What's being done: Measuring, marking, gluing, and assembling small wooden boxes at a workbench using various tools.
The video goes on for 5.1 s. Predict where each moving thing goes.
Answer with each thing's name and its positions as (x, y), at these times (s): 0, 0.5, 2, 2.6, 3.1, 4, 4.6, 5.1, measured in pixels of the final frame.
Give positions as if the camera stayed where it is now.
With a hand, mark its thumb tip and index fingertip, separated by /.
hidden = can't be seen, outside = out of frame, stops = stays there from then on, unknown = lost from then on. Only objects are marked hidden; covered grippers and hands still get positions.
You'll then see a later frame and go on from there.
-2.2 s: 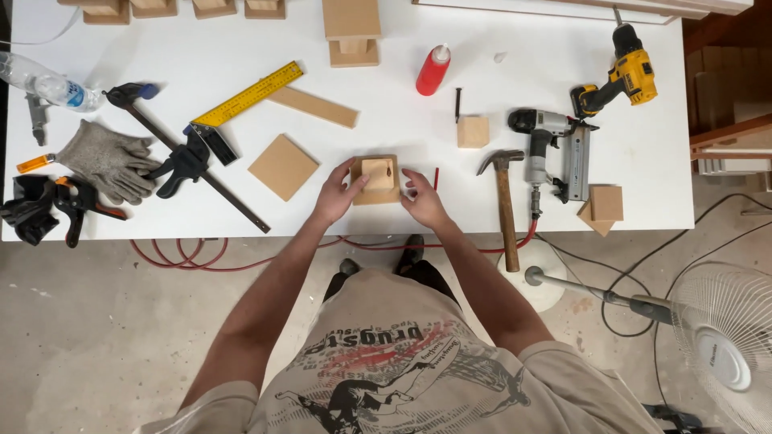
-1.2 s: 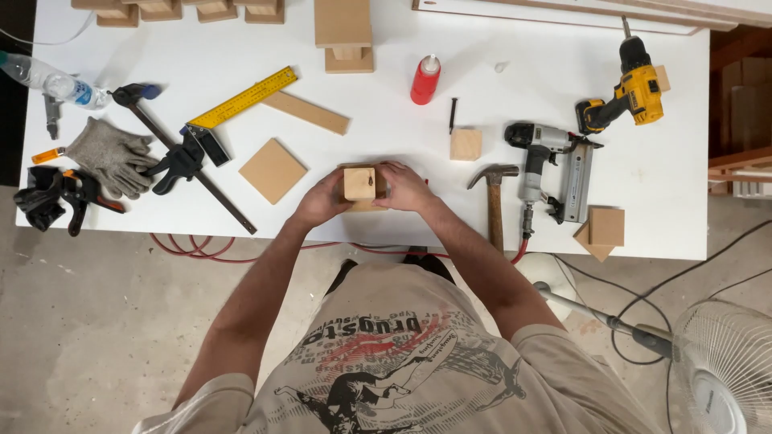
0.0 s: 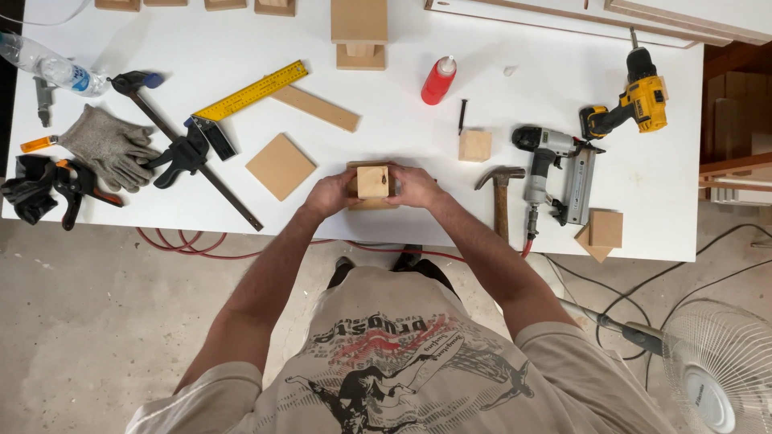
wooden block on square MDF base: (373, 183) (372, 184) (374, 221) (374, 227) (373, 227) (383, 214) (381, 204) (392, 205)
left hand: (363, 203)/(359, 172) (363, 209)/(356, 169) (351, 251)/(350, 225) (344, 242)/(354, 226) (347, 246)/(351, 234) (358, 216)/(355, 202) (366, 215)/(357, 208) (389, 199)/(374, 193)
right hand: (381, 203)/(382, 167) (390, 214)/(383, 165) (392, 249)/(393, 228) (392, 245)/(390, 237) (391, 246)/(389, 234) (401, 209)/(408, 198) (384, 181)/(388, 175) (539, 173)/(562, 173)

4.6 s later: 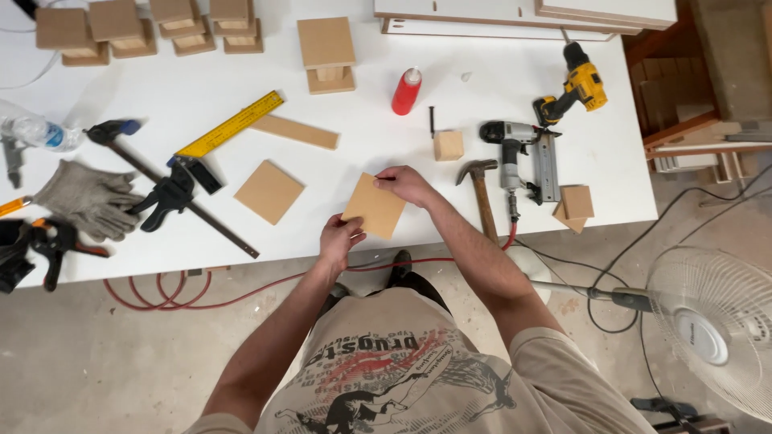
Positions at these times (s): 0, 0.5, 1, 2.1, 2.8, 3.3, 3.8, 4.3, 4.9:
silver and black pneumatic nail gun: (521, 157) (531, 149) (542, 141) (409, 185) (404, 180) (400, 180) (404, 194) (396, 194) (388, 195)
left hand: (362, 217)/(351, 214) (383, 197)/(366, 196) (380, 197)/(368, 196) (373, 198)/(368, 190) (372, 198)/(366, 191) (369, 197)/(361, 190) (365, 209)/(358, 208) (363, 212)/(356, 211) (360, 211)/(350, 209)
right hand: (375, 182)/(376, 177) (510, 158)/(530, 155) (532, 154)/(545, 154) (404, 197)/(430, 202) (395, 193)/(420, 195) (394, 189)/(416, 196) (400, 208)/(423, 214) (391, 207)/(413, 214) (379, 208)/(398, 203)

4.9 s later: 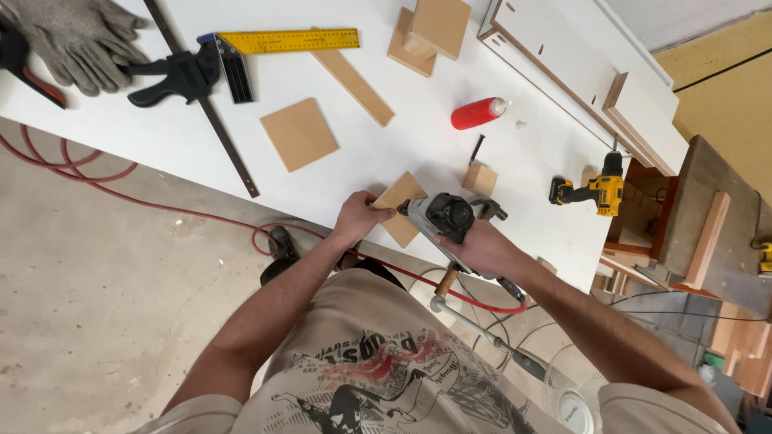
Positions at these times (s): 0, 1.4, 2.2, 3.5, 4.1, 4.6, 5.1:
wooden block on square MDF base: (401, 211) (403, 207) (403, 209) (407, 206) (413, 210) (413, 204) (482, 204)
silver and black pneumatic nail gun: (449, 225) (455, 236) (466, 235) (516, 260) (549, 229) (541, 221) (535, 225)
left hand: (396, 214)/(378, 202) (402, 210)/(385, 200) (402, 210)/(384, 199) (403, 207)/(388, 191) (414, 191)/(392, 179) (403, 210)/(386, 209) (448, 223)/(451, 224)
right hand: (436, 234)/(447, 233) (442, 247)/(456, 257) (455, 245)/(468, 253) (494, 264)/(501, 296) (536, 237)/(546, 240) (519, 215)/(534, 219) (515, 216)/(501, 214)

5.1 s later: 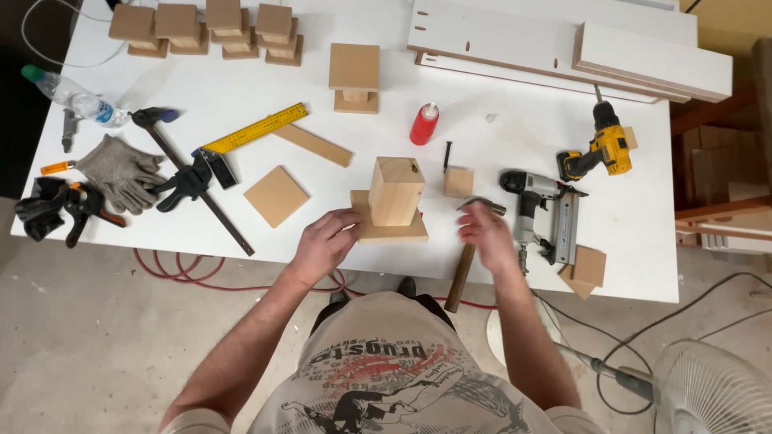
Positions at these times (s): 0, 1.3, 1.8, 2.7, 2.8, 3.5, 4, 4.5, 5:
wooden block on square MDF base: (392, 203) (337, 218) (345, 215) (353, 217) (355, 216) (357, 211) (357, 211) (355, 209) (368, 206)
left hand: (360, 229)/(363, 229) (313, 220)/(317, 196) (348, 224)/(320, 189) (356, 220)/(332, 197) (360, 212)/(339, 201) (329, 227)/(325, 210) (343, 237)/(343, 211) (342, 235)/(342, 209) (343, 231)/(344, 206)
right hand: (476, 206)/(468, 209) (381, 222)/(375, 211) (350, 215)/(375, 204) (353, 215)/(376, 211) (356, 208)/(373, 211) (374, 220)/(385, 199) (359, 228)/(356, 195) (347, 225)/(354, 192) (383, 279)/(388, 285)

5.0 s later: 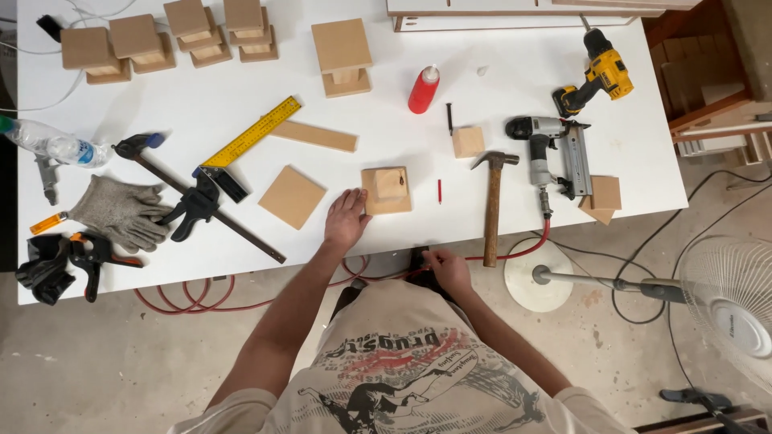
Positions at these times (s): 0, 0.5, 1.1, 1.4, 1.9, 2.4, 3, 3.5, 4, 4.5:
wooden block on square MDF base: (387, 189) (387, 189) (387, 189) (387, 189) (387, 189) (396, 167) (399, 156) (392, 159) (383, 126) (383, 126)
flat square MDF panel: (292, 198) (292, 198) (292, 198) (292, 196) (304, 191) (348, 218) (390, 214) (351, 220) (384, 207) (394, 201)
left hand: (370, 217)/(365, 192) (364, 220)/(362, 207) (338, 241)/(334, 244) (315, 227)/(297, 212) (324, 210)/(292, 179) (317, 216)/(357, 205) (380, 214)/(378, 204) (336, 215)/(338, 226) (377, 205)/(367, 215) (391, 201)/(369, 202)
right hand: (423, 254)/(428, 259) (447, 233)/(440, 230) (448, 190)/(451, 200) (441, 193)/(442, 197) (427, 202)/(429, 192) (397, 179)/(410, 145) (415, 202)/(410, 199) (394, 197)/(391, 183) (402, 207)/(404, 207) (411, 204)/(419, 203)

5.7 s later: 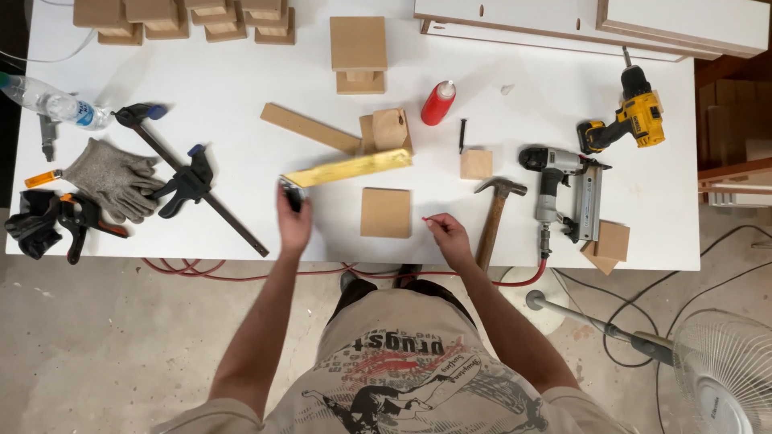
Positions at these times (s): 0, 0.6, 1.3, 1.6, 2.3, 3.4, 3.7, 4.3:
flat square MDF panel: (386, 212) (386, 212) (386, 212) (386, 212) (386, 212) (385, 218) (379, 225) (378, 225)
short red pencil: (432, 219) (394, 215) (386, 203) (384, 203) (384, 203) (387, 227) stops
yellow try square with black handle: (341, 170) (399, 196) (399, 196) (400, 196) (400, 196) (386, 192) (385, 196) (388, 200)
left hand: (304, 199)/(279, 182) (361, 209)/(341, 192) (364, 208)/(343, 192) (364, 208)/(346, 193) (365, 208)/(347, 193) (349, 211)/(330, 199) (350, 212)/(330, 200) (357, 215)/(336, 201)
right hand: (430, 222)/(428, 222) (387, 215)/(387, 215) (378, 204)/(379, 199) (378, 204)/(379, 199) (377, 202)/(379, 199) (379, 250)/(376, 224) (380, 247)/(377, 226) (371, 245)/(373, 231)

